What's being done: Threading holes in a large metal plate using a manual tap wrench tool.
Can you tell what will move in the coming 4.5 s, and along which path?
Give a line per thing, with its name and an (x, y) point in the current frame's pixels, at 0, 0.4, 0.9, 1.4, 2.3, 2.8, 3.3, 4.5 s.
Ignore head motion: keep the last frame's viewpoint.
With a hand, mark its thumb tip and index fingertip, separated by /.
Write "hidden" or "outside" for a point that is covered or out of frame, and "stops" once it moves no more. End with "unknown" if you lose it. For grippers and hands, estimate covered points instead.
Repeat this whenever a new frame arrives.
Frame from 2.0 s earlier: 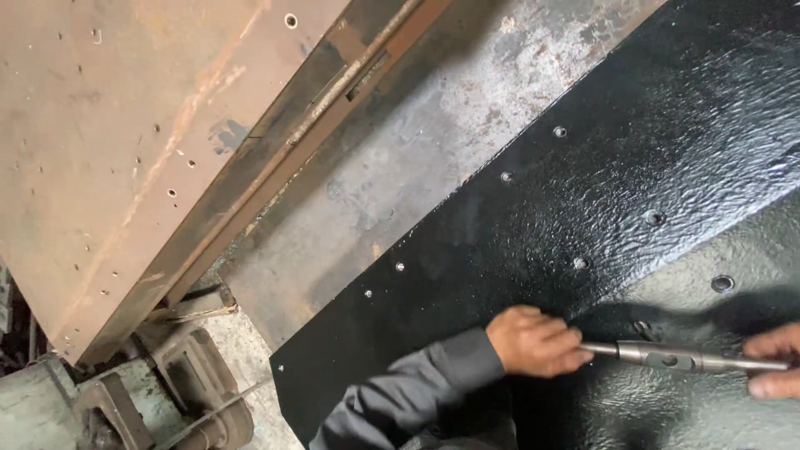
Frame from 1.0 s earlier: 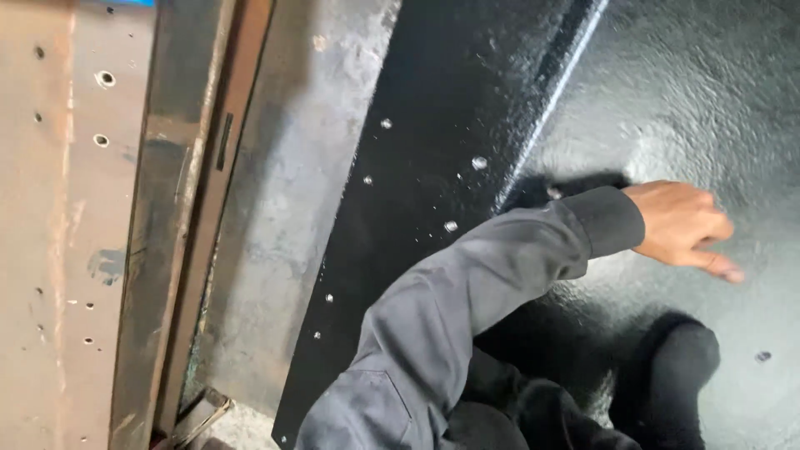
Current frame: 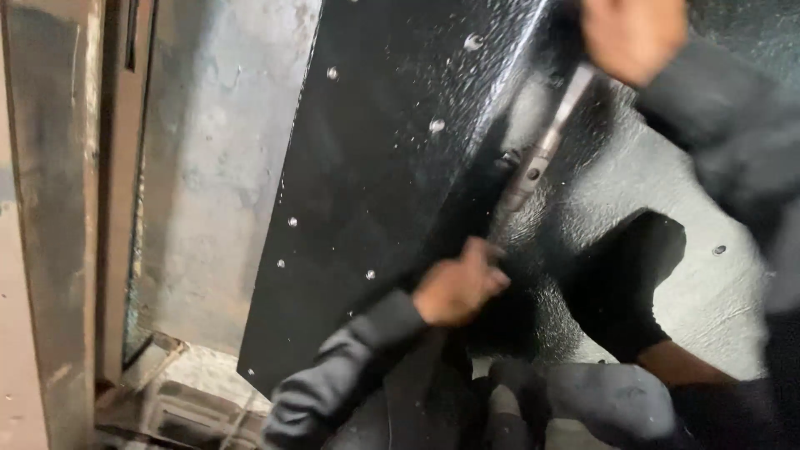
steel T-handle tap wrench: (532, 174) (526, 134) (506, 120) (520, 122) (511, 123) (509, 129) (528, 132) (559, 182)
left hand: (497, 284)/(497, 273) (361, 230)/(364, 231) (348, 175)/(323, 159) (352, 177)/(330, 160) (354, 177)/(331, 159) (355, 177)/(331, 159) (356, 177)/(333, 159) (426, 199)/(419, 167)
right hand: (572, 12)/(576, 34) (502, 266)/(481, 266) (416, 178)/(428, 147) (574, 73)/(603, 24) (525, 134)/(510, 113) (536, 137)/(513, 130) (528, 146)/(522, 99) (536, 209)/(554, 185)

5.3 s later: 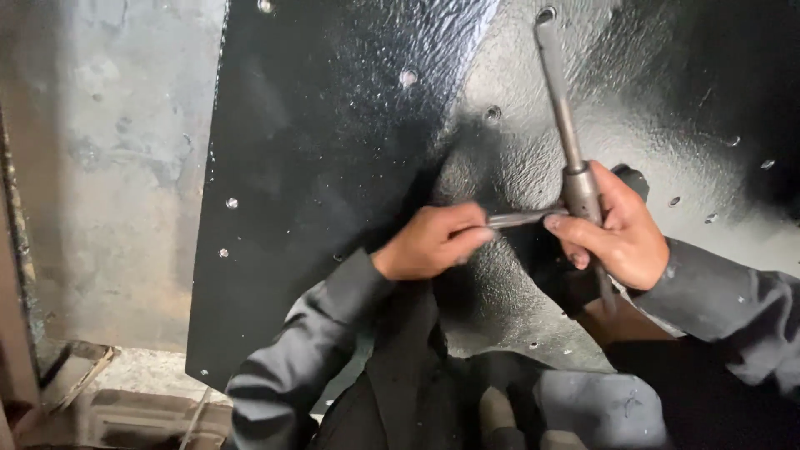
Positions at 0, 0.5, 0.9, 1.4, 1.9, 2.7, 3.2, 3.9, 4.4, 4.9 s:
steel T-handle tap wrench: (582, 202) (638, 177) (663, 170) (671, 95) (559, 16) (579, 43) (523, 31) (551, 12) (564, 45) (565, 6)
left hand: (479, 228)/(475, 230) (451, 144)/(475, 123) (466, 147)/(470, 126) (403, 89)/(391, 68) (306, 226)/(294, 207) (352, 197)/(314, 179) (355, 192)/(315, 173) (356, 197)/(319, 181) (351, 199)/(315, 184) (596, 135)/(593, 133)
right hand: (556, 221)/(564, 196) (597, 197)/(620, 183) (619, 190)/(651, 171) (643, 127)/(673, 81) (562, 44)/(572, 6) (576, 73)/(571, 45) (527, 50)/outside (530, 44)/(547, 4) (551, 63)/(554, 49) (505, 51)/(535, 30)

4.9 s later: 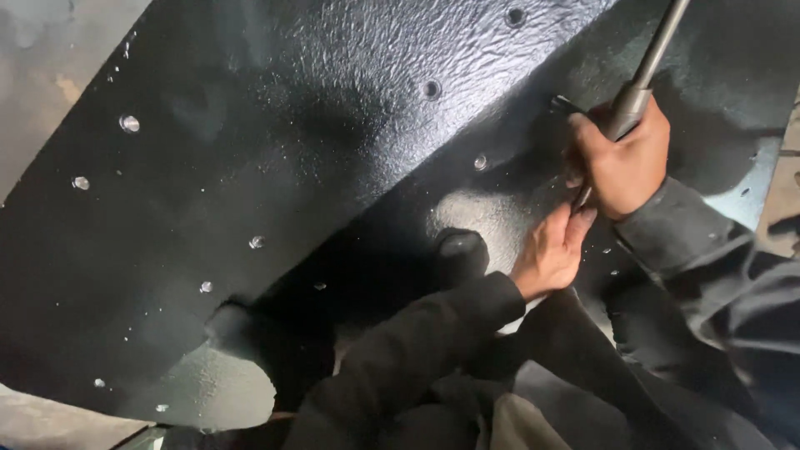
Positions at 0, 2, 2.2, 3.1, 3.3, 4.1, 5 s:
steel T-handle tap wrench: (624, 115) (627, 116) (626, 109) (635, 113) (629, 112) (594, 116) (589, 112)
left hand: (592, 219)/(579, 215) (561, 238)/(553, 241) (517, 220)/(512, 217) (402, 139)/(384, 112) stops
right hand: (573, 123)/(603, 120) (660, 76)/(676, 33) (667, 67)/(708, 26) (671, 125)/(671, 96) (678, 160)/(686, 146) (656, 168)/(669, 152) (716, 147)/(721, 131)

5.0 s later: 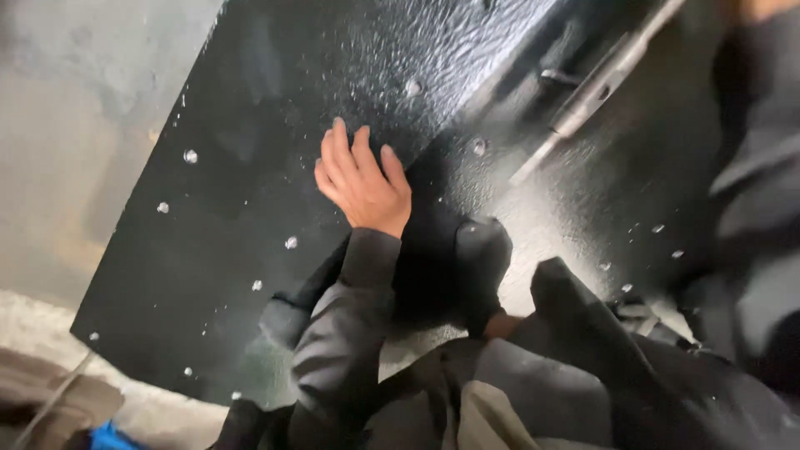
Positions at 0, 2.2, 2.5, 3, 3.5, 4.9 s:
steel T-handle tap wrench: (601, 90) (609, 120) (541, 194) (641, 98) (610, 86) (587, 136)
left hand: (389, 147)/(365, 126) (581, 47)/(559, 0) outside (618, 167)/(603, 159) (569, 87)/(566, 81) (535, 147)/(503, 156)
right hand: (758, 102)/(761, 82) (654, 125)/(652, 157) (642, 87)/(611, 86) unknown

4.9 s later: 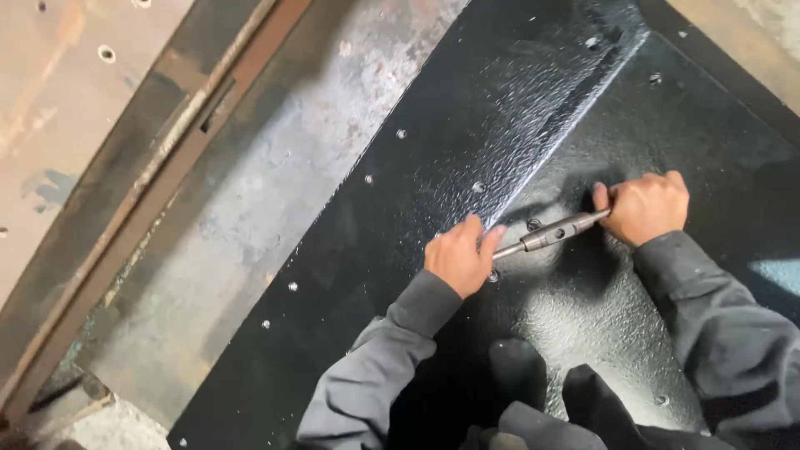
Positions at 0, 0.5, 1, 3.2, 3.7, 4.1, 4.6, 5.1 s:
steel T-handle tap wrench: (558, 233) (529, 280) (557, 245) (572, 176) (568, 217) (565, 248) (601, 158) (593, 145)
left hand: (499, 232)/(482, 242) (567, 127)/(539, 138) (579, 306)/(556, 285) (444, 123)/(443, 142) (702, 105)/(677, 94) (627, 144)/(602, 111) (588, 215)/(573, 230) (595, 166)/(581, 176)
right hand: (598, 187)/(623, 203) (524, 328)/(526, 350) (566, 186)/(538, 149) (634, 191)/(661, 186) unknown

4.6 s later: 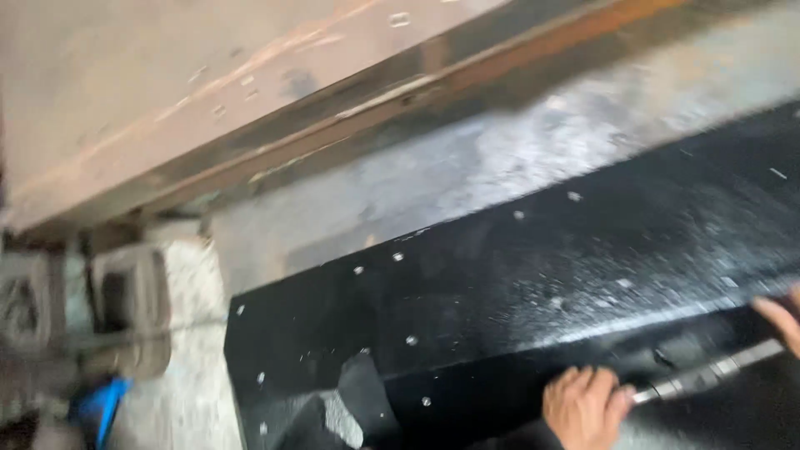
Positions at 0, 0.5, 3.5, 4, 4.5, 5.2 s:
steel T-handle tap wrench: (698, 379) (707, 367) hidden (695, 358) (690, 355) (682, 348)
left hand: (644, 411)/(617, 406) (694, 387)/(671, 379) (573, 232)/(575, 226) (569, 247)/(568, 224) (558, 238)/(557, 217) (563, 245)/(565, 224)
right hand: (633, 390)/(614, 376) (607, 351)/(629, 358) unknown

